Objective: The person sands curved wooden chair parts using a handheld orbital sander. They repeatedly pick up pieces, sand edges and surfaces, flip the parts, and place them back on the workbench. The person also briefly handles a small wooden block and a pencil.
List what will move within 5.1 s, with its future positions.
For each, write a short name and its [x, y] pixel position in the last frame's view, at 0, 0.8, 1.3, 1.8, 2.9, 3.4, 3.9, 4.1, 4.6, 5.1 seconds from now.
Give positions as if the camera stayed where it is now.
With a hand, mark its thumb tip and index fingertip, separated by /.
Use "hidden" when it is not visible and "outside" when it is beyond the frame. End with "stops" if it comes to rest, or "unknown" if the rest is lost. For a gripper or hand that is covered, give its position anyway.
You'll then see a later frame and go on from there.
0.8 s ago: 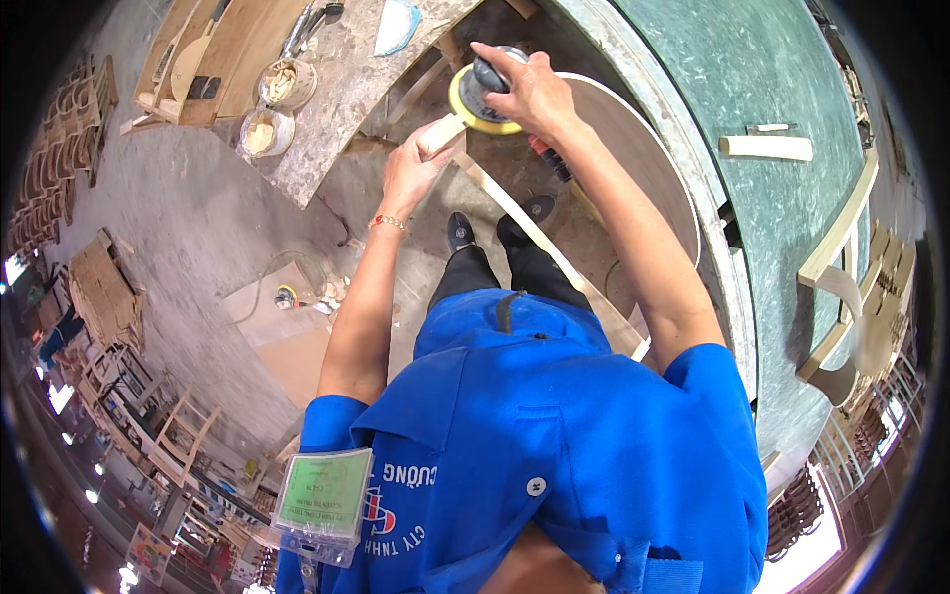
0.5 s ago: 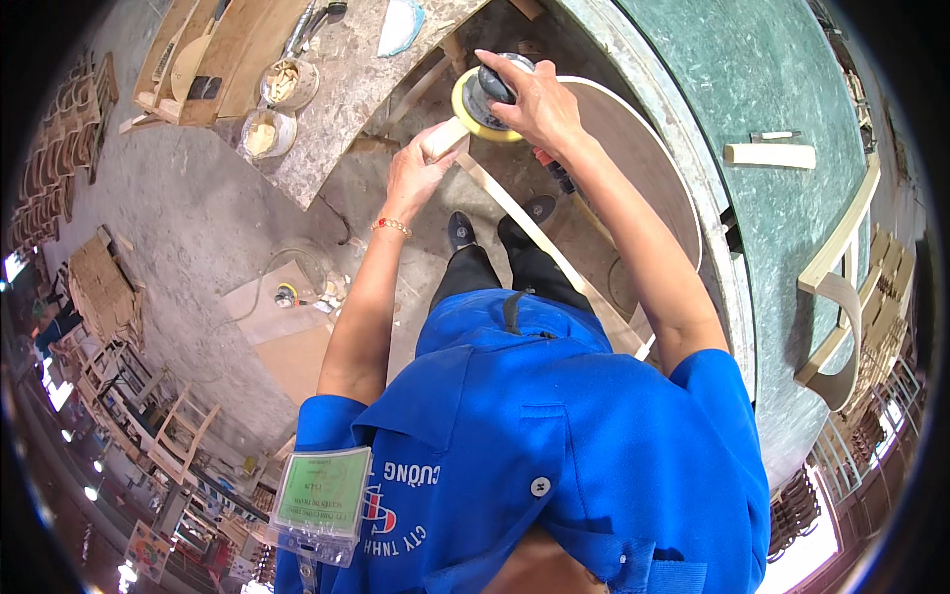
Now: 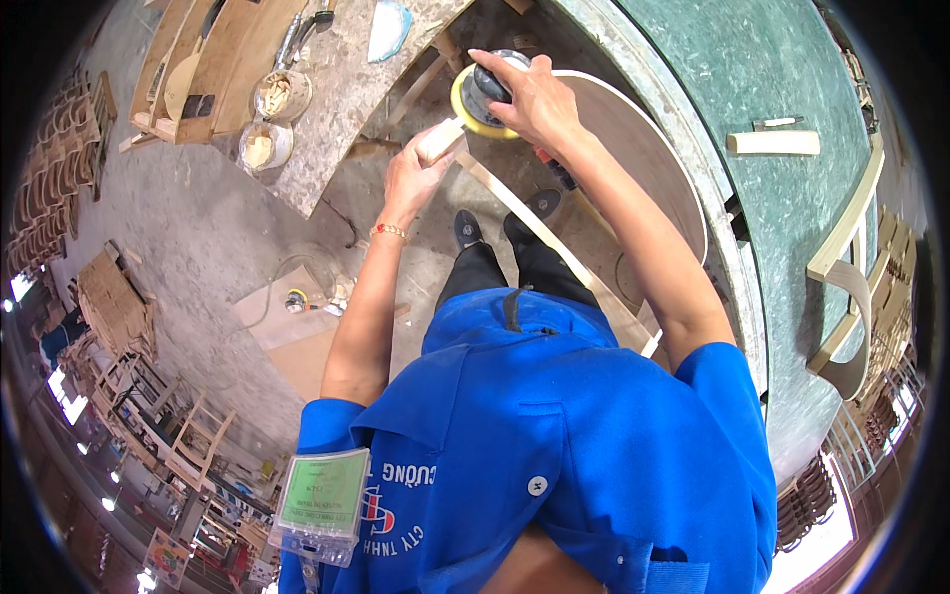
orbital sander with yellow pad: [491, 95] [476, 88] [498, 63] [488, 89] [480, 85] [589, 127] [673, 323] [672, 314] [504, 114] [488, 94]
left hand: [451, 156]/[437, 131] [451, 155]/[435, 131] [447, 155]/[434, 131] [446, 157]/[435, 133] [444, 156]/[430, 135] [423, 128]/[423, 118] [443, 112]/[441, 118] [437, 114]/[439, 118] [447, 154]/[441, 117] [448, 157]/[444, 122]
right hand: [492, 106]/[475, 54] [479, 99]/[461, 49] [490, 86]/[472, 33] [493, 128]/[492, 74] [472, 101]/[451, 47] [590, 134]/[605, 73] [670, 333]/[700, 310] [669, 328]/[698, 303] [519, 132]/[509, 78] [488, 106]/[472, 54]

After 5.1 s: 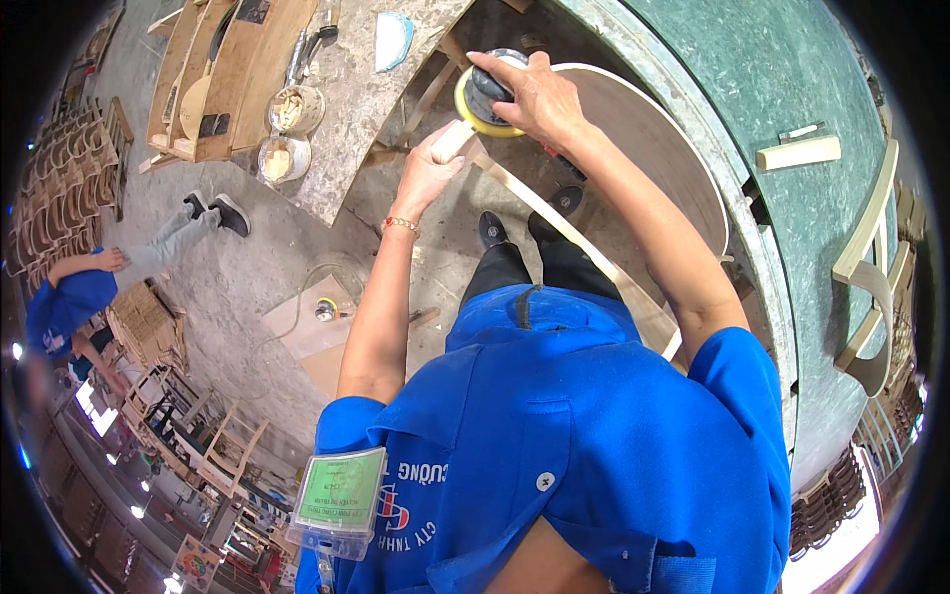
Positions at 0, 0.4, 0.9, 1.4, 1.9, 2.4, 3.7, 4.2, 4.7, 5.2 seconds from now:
orbital sander with yellow pad: [494, 94] [489, 97] [513, 71] [631, 85] [750, 84] stops
slightly curved wooden block: [799, 153] [799, 153] [799, 153] [799, 153] [799, 153] [799, 153] hidden [829, 303] [752, 358] [734, 307]
thin pencil-like tool with dark ends: [802, 131] [802, 131] [802, 131] [802, 131] [793, 133] [795, 124] [443, 110] [409, 27] [498, 56] [493, 58]
wooden chair frame with curved back: [623, 163] [625, 162] [620, 164] [614, 166] [607, 153] [607, 153] [607, 153] [607, 153] [618, 162] [615, 154]
left hand: [463, 159]/[457, 126] [463, 158]/[456, 125] [461, 158]/[455, 123] [445, 141]/[434, 117] [482, 98]/[482, 80] [729, 139]/[730, 127] [482, 121]/[483, 92] [444, 68]/[447, 47] [481, 94]/[499, 88] [483, 99]/[500, 94]
right hand: [496, 106]/[473, 56] [494, 109]/[469, 59] [505, 89]/[483, 41] [622, 100]/[643, 38] [784, 114]/[787, 118] [787, 127]/[780, 127] [804, 149]/[812, 123] [851, 310]/[859, 251] [764, 329]/[780, 295] [731, 278]/[736, 253]

